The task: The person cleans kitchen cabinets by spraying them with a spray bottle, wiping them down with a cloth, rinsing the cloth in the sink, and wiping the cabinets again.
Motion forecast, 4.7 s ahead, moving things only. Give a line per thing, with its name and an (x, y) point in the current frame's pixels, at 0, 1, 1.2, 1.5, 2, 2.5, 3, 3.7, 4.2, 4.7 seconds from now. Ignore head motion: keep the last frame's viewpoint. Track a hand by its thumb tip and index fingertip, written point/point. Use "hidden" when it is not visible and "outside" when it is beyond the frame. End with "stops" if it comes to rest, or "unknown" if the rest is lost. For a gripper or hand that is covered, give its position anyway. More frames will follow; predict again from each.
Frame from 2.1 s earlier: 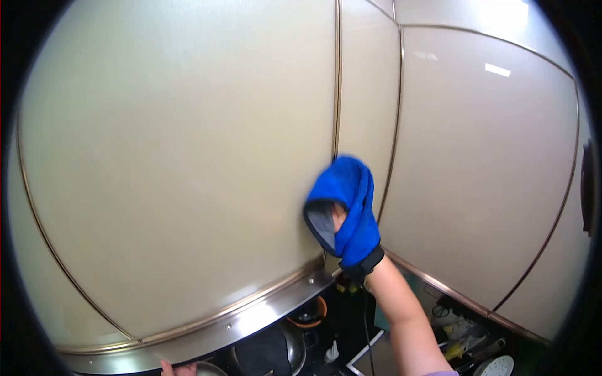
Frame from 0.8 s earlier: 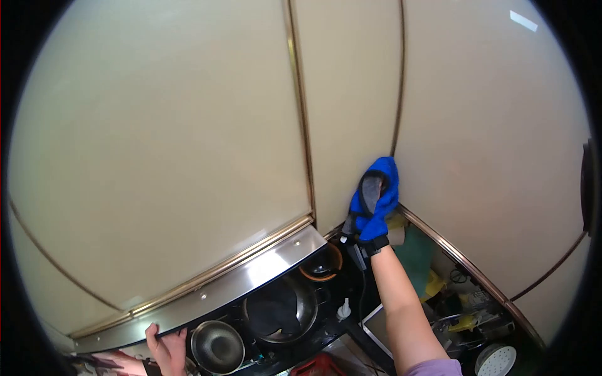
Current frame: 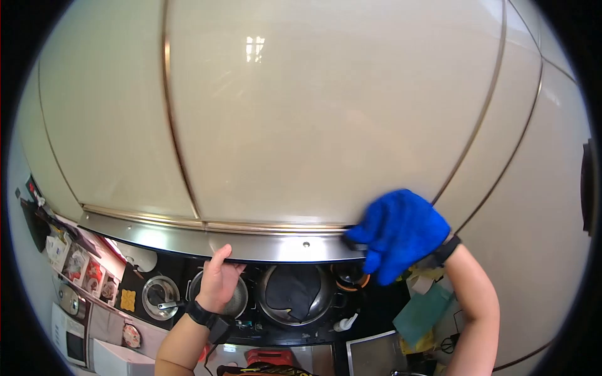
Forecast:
blue and gray cleaning cloth: (399, 231) outside outside (495, 101) (343, 261) (142, 237) (92, 223) (105, 212) (114, 165) (115, 11)
left hand: (222, 245)/(230, 239) (202, 251)/(207, 246) (201, 250)/(207, 243) (201, 246)/(208, 234) (199, 243)/(206, 238) (140, 270)/(148, 262) (88, 253)/(82, 245) (90, 194)/(92, 197) (133, 175)/(142, 161) (135, 8)/outside

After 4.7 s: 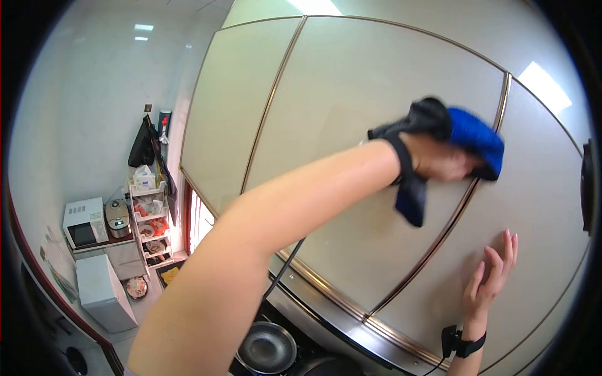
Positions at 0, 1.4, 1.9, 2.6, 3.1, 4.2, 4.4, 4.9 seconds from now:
blue and gray cleaning cloth: (446, 139) (247, 233) (329, 312) (424, 367) (435, 371) (268, 275) (257, 261) hidden
left hand: (470, 168)/(482, 165) (253, 195)/(246, 198) (355, 317)/(352, 311) outside outside (278, 262)/(282, 253) (262, 259)/(264, 249) (204, 312)/(205, 305)
right hand: (488, 262)/(490, 249) (492, 283)/(491, 274) outside/(491, 374) unknown

